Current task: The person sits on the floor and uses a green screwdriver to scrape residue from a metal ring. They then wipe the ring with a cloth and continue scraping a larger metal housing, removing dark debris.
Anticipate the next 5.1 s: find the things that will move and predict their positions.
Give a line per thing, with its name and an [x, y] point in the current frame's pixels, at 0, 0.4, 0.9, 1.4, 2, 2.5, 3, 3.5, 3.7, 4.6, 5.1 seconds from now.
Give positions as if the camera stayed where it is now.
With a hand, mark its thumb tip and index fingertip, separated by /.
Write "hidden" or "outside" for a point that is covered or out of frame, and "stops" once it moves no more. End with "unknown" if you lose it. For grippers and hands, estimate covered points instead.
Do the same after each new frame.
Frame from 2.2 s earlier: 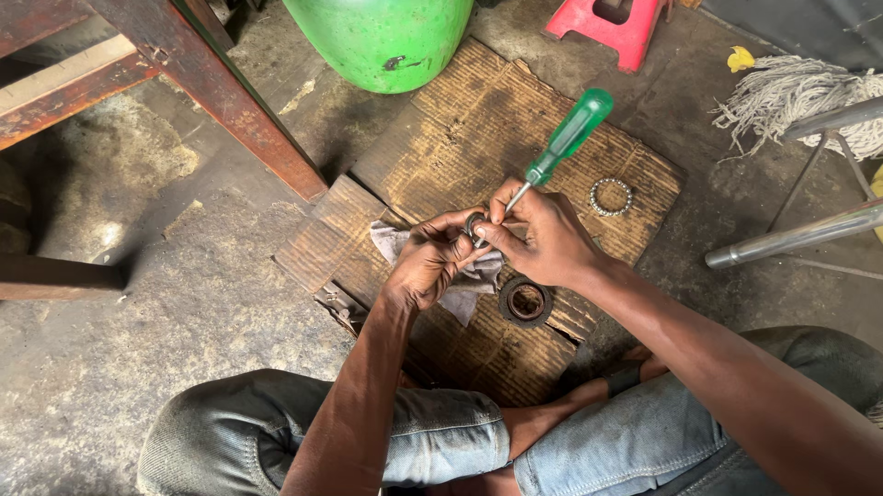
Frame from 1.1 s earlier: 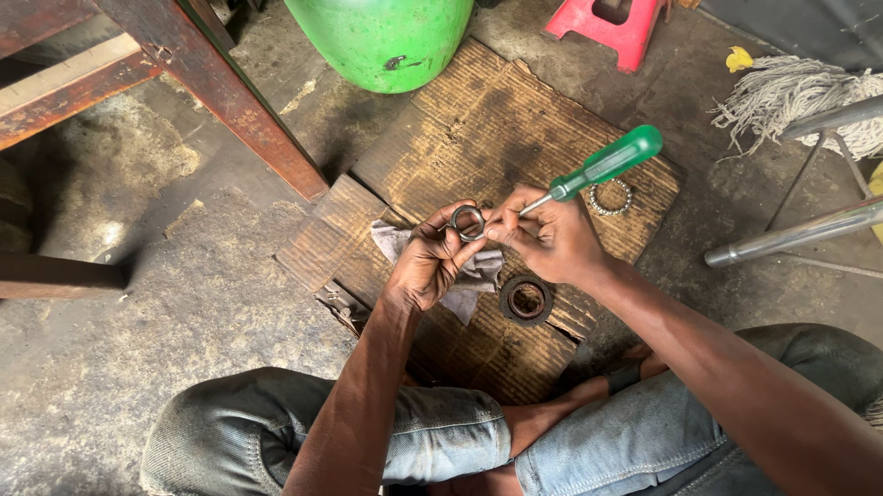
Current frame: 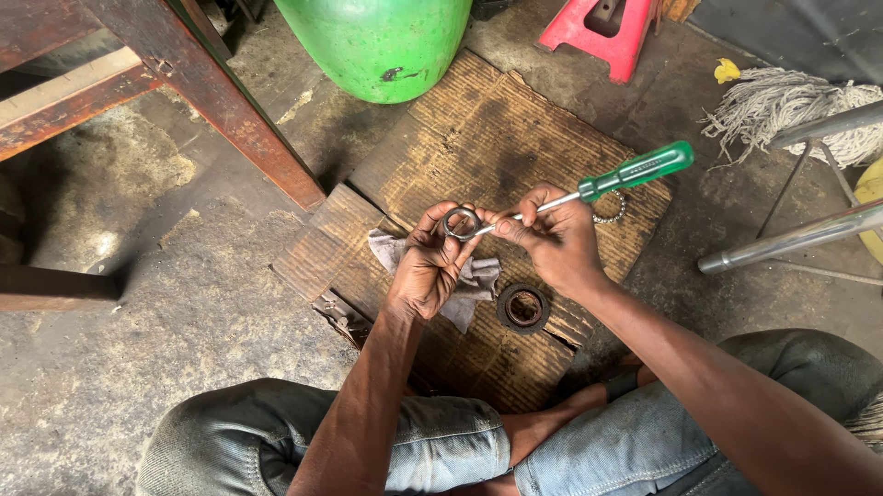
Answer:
green-handled screwdriver: [589, 189] [595, 188] [602, 183] [599, 186] [599, 173] [596, 170] [588, 175] [593, 167] [582, 178] [588, 170] [593, 170]
small metal ring: [461, 222] [461, 221] [468, 228] [468, 229] [471, 232] [477, 240] [482, 246] [487, 251] [489, 252] [484, 243] [484, 239]
left hand: [459, 239]/[454, 205] [459, 240]/[453, 206] [466, 247]/[464, 209] [465, 244]/[465, 208] [467, 249]/[471, 215] [473, 256]/[477, 221] [477, 259]/[484, 228] [480, 261]/[487, 233] [479, 260]/[485, 236] [482, 257]/[484, 225] [484, 257]/[483, 220]

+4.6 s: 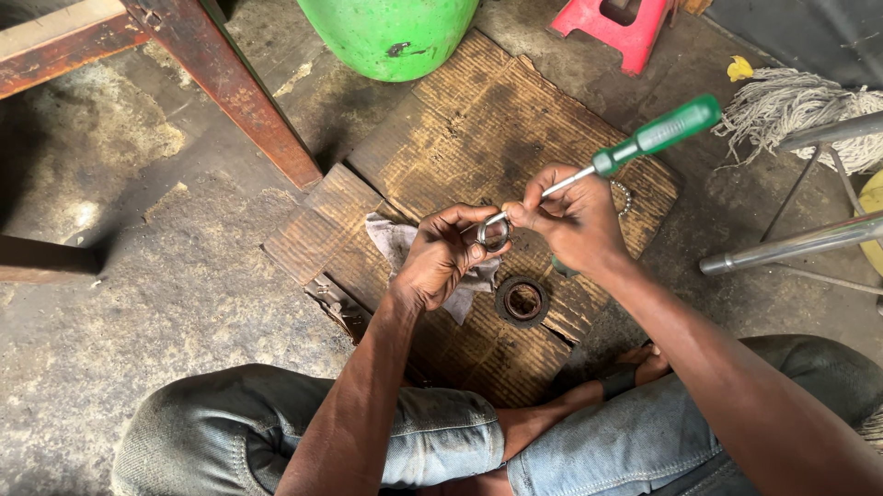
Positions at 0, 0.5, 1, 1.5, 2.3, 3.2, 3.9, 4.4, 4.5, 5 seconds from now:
green-handled screwdriver: [606, 161] [623, 155] [626, 152] [640, 136] [635, 144] [641, 145] [609, 142] [606, 156] [607, 150] [589, 158]
small metal ring: [493, 231] [492, 227] [492, 227] [494, 229] [477, 216] [478, 215] [482, 222] [482, 226] [483, 225] [465, 214]
left hand: [490, 245]/[494, 213] [492, 246]/[492, 208] [490, 245]/[491, 210] [488, 243]/[490, 210] [474, 231]/[474, 197] [475, 230]/[469, 197] [472, 229]/[480, 201] [479, 239]/[483, 206] [478, 236]/[482, 204] [456, 211]/[464, 192]
right hand: [513, 211]/[525, 208] [514, 207]/[535, 204] [517, 207]/[533, 201] [521, 194]/[539, 193] [515, 197]/[530, 196] [522, 195]/[535, 196] [521, 201]/[535, 192] [513, 210]/[524, 203] [513, 209]/[523, 203] [546, 221]/[559, 211]

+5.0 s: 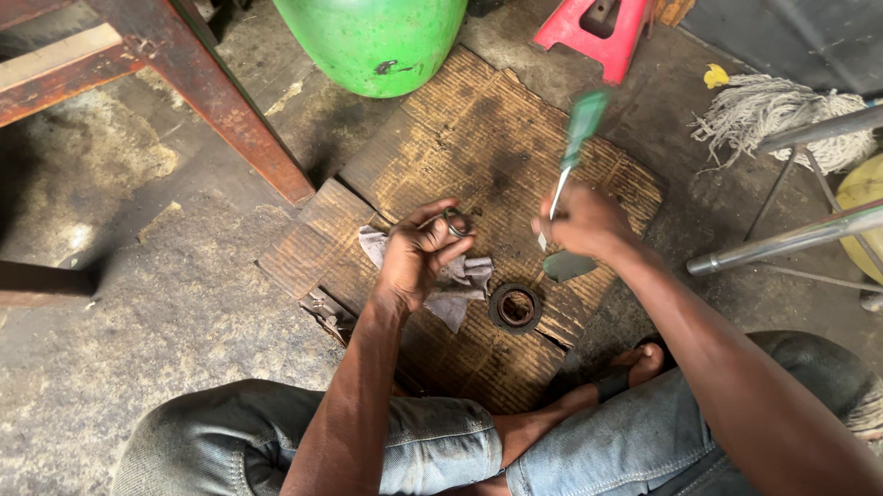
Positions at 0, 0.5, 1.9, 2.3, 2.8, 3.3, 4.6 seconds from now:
green-handled screwdriver: [567, 165] [571, 202] stops
small metal ring: [455, 223] [419, 211] hidden [462, 210] hidden hidden [464, 204]
stained pale cloth: [439, 277] [428, 284] [486, 212] [531, 210] [492, 222] [471, 198] [561, 199]
left hand: [446, 220]/[454, 201] [412, 207]/[416, 197] [463, 220]/[477, 224] [453, 221]/[462, 197] [483, 247]/[491, 234] [488, 251]/[482, 199] [444, 212]/[452, 175]
right hand: [536, 226]/[548, 216] [439, 288]/[418, 256] [511, 233]/[504, 234] [531, 206]/[519, 188] [512, 227]/[496, 206] [519, 228]/[506, 213] [552, 196]/[552, 191]

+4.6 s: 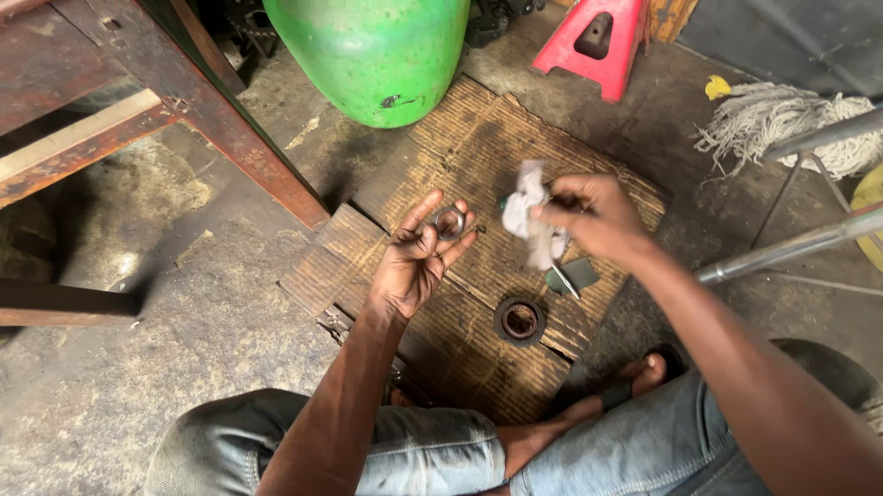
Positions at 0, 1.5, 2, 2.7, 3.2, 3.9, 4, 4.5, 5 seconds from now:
small metal ring: [450, 222] [480, 244] [480, 245] [470, 243] [486, 259] [465, 235] [471, 235] [482, 251] [466, 234]
stained pale cloth: [533, 215] [494, 254] [483, 276] [487, 261] [504, 288] [528, 249] [520, 251] [509, 288] [521, 231]
left hand: [430, 230]/[439, 195] [484, 254]/[488, 227] [480, 252]/[492, 222] [450, 214]/[476, 242] [487, 236]/[489, 246] [450, 215]/[470, 227] [451, 217]/[468, 227] [484, 240]/[483, 231] [465, 245]/[464, 213]
right hand: [535, 212]/[536, 207] [483, 265]/[478, 264] [484, 261]/[481, 259] [508, 243]/[508, 229] [496, 256]/[505, 249] [531, 220]/[526, 206] [514, 228]/[510, 213] [489, 252]/[499, 239] [530, 201]/[531, 186]

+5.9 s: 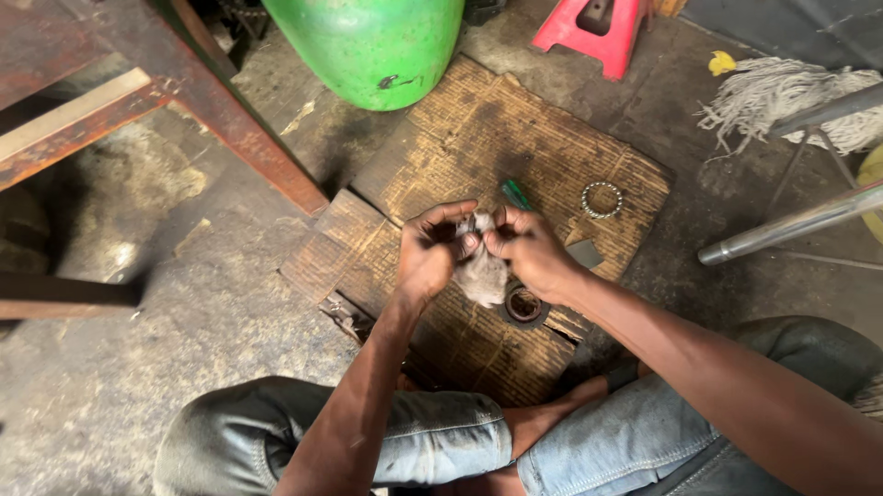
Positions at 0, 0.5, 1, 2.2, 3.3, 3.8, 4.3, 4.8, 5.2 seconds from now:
small metal ring: hidden hidden [465, 235] [453, 208] [465, 213] [475, 226] [471, 239] [486, 241] [471, 233]
stained pale cloth: [481, 265] [489, 271] [506, 207] [563, 262] [518, 227] [496, 265] [535, 209] [503, 272] [513, 287]
left hand: [477, 239]/[475, 204] [482, 252]/[484, 190] [454, 213]/[466, 206] [462, 226]/[414, 154] [456, 216]/[460, 193] [471, 225]/[475, 205] [458, 207]/[477, 235] [478, 215]/[482, 237] [499, 247]/[491, 221]
right hand: [490, 238]/[490, 238] [502, 235]/[488, 233] [540, 220]/[522, 218] [536, 223]/[530, 229] [522, 193]/[519, 175] [491, 248]/[483, 234] [534, 201]/[525, 166] [496, 235]/[494, 223] [500, 240]/[506, 244]

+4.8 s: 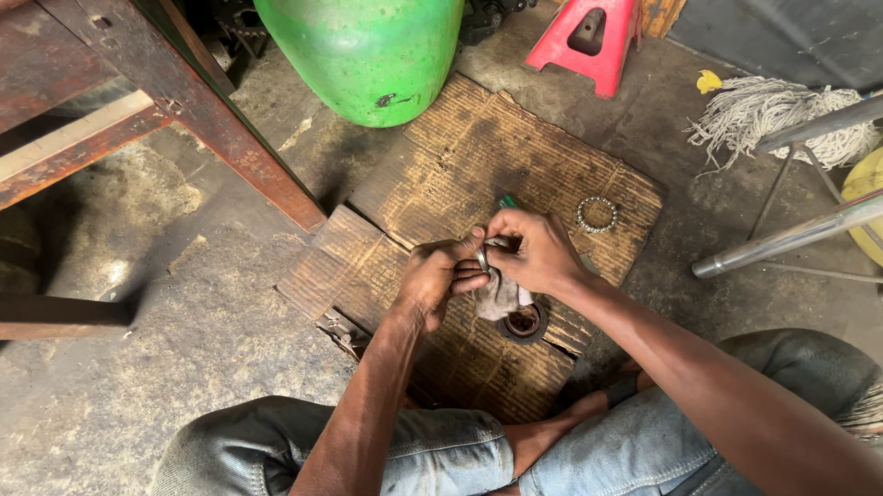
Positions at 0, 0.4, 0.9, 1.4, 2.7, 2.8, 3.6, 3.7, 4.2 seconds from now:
small metal ring: [484, 256] [470, 249] [450, 240] hidden [470, 273] [468, 273] [460, 272] [462, 274] [453, 266]
stained pale cloth: [501, 287] [511, 301] [534, 266] [503, 261] [496, 295] [491, 293] [470, 280] [490, 273] [483, 296]
left hand: [477, 231]/[480, 252] [498, 262]/[489, 237] [459, 266]/[437, 178] [508, 284]/[466, 191] [437, 236]/[504, 249] [435, 222]/[507, 232] [415, 210]/[504, 226] [442, 211]/[507, 231] [433, 223]/[464, 211]
right hand: [493, 250]/[492, 239] [497, 255]/[503, 259] [531, 241]/[524, 234] [504, 212]/[486, 221] [472, 271]/[470, 261] [475, 263]/[471, 247] [487, 293]/[457, 294] [502, 284]/[470, 291] [489, 291]/[466, 259]

